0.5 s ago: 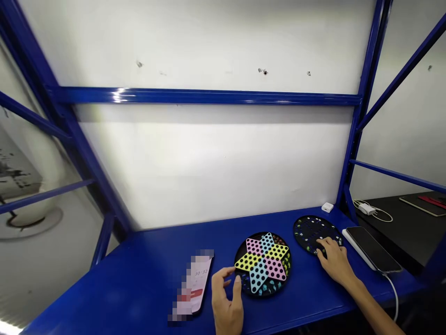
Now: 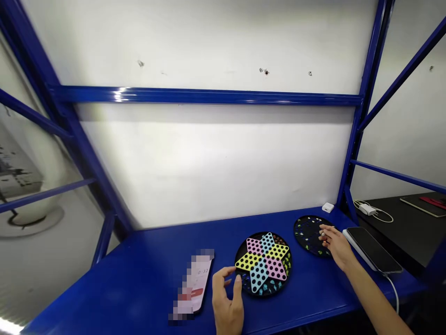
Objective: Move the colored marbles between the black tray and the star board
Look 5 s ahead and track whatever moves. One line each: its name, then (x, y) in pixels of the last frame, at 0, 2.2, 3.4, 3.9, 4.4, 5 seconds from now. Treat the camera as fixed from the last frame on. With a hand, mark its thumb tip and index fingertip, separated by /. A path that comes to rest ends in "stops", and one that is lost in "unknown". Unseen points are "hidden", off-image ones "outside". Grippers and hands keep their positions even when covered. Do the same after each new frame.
left hand: (237, 276)/(234, 271) (240, 274)/(237, 271) (239, 275)/(239, 271) (239, 275)/(239, 272) (241, 276)/(241, 275) (244, 276)/(244, 280)
right hand: (322, 231)/(318, 229) (340, 248)/(336, 246) (334, 240)/(330, 234) (313, 228)/(310, 230) (261, 240)/(256, 238) (252, 237)/(250, 236)

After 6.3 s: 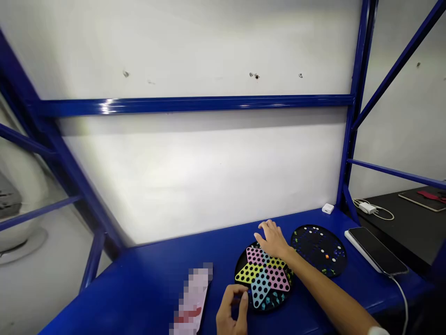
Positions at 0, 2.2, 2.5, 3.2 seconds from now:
right hand: (258, 232)/(260, 231) (292, 239)/(290, 232) unknown

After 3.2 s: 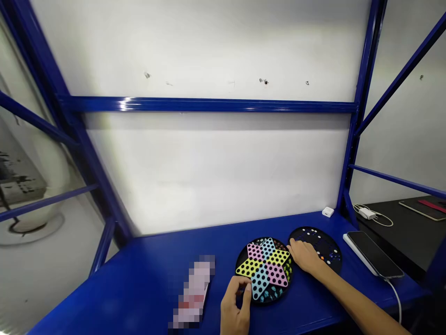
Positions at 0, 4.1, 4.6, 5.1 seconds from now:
right hand: (289, 245)/(292, 247) (302, 252)/(300, 256) (245, 249)/(240, 255) (284, 247)/(281, 250)

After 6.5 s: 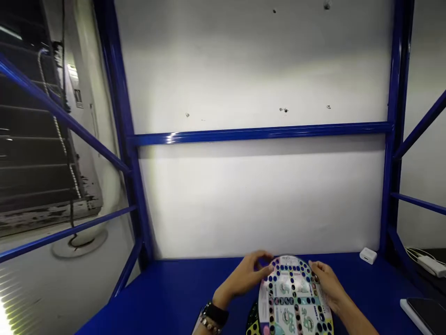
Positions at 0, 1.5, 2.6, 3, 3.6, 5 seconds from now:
round black tray with printed game-board back: (294, 302) outside (292, 329) (292, 328) (294, 333) (338, 293)
left hand: (273, 263)/(275, 259) outside/(262, 306) outside/(264, 303) (269, 334)/(264, 302) outside/(260, 299) (263, 328)/(266, 319)
right hand: (308, 259)/(314, 272) (297, 313)/(293, 290) (302, 307)/(301, 283) (304, 300)/(307, 282) (305, 296)/(311, 282) (345, 318)/(346, 316)

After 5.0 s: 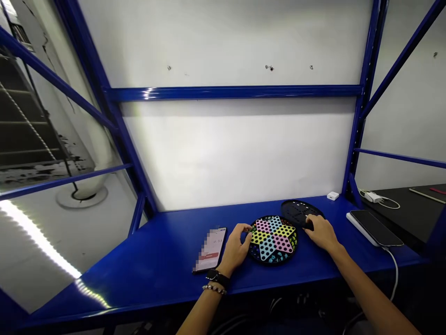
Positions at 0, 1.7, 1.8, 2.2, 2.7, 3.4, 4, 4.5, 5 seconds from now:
left hand: (250, 233)/(252, 229) (295, 206)/(299, 195) (280, 201)/(283, 197) (252, 217)/(252, 224) (251, 219)/(250, 230) stops

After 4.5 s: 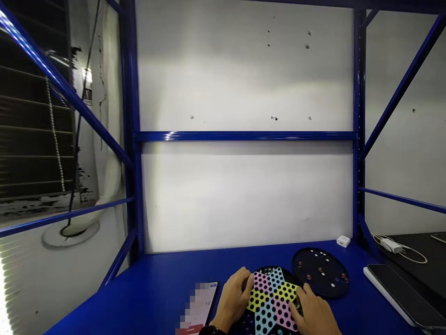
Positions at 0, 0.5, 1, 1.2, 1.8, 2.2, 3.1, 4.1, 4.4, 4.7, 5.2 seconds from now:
left hand: (253, 273)/(248, 290) (254, 274)/(248, 292) (254, 275)/(249, 292) (253, 275)/(249, 292) (255, 274)/(251, 291) (256, 273)/(254, 291) (258, 274)/(256, 291) (258, 274)/(258, 291) (257, 273)/(257, 290) (257, 277)/(258, 274) (258, 281)/(259, 273)
right hand: (295, 301)/(293, 294) (294, 302)/(294, 307) (294, 301)/(288, 300) (293, 304)/(288, 306) (294, 302)/(293, 316) (295, 299)/(301, 322) (292, 282)/(298, 297) (294, 277)/(299, 287) (311, 257)/(312, 270) (314, 260)/(316, 266) (298, 278)/(298, 282)

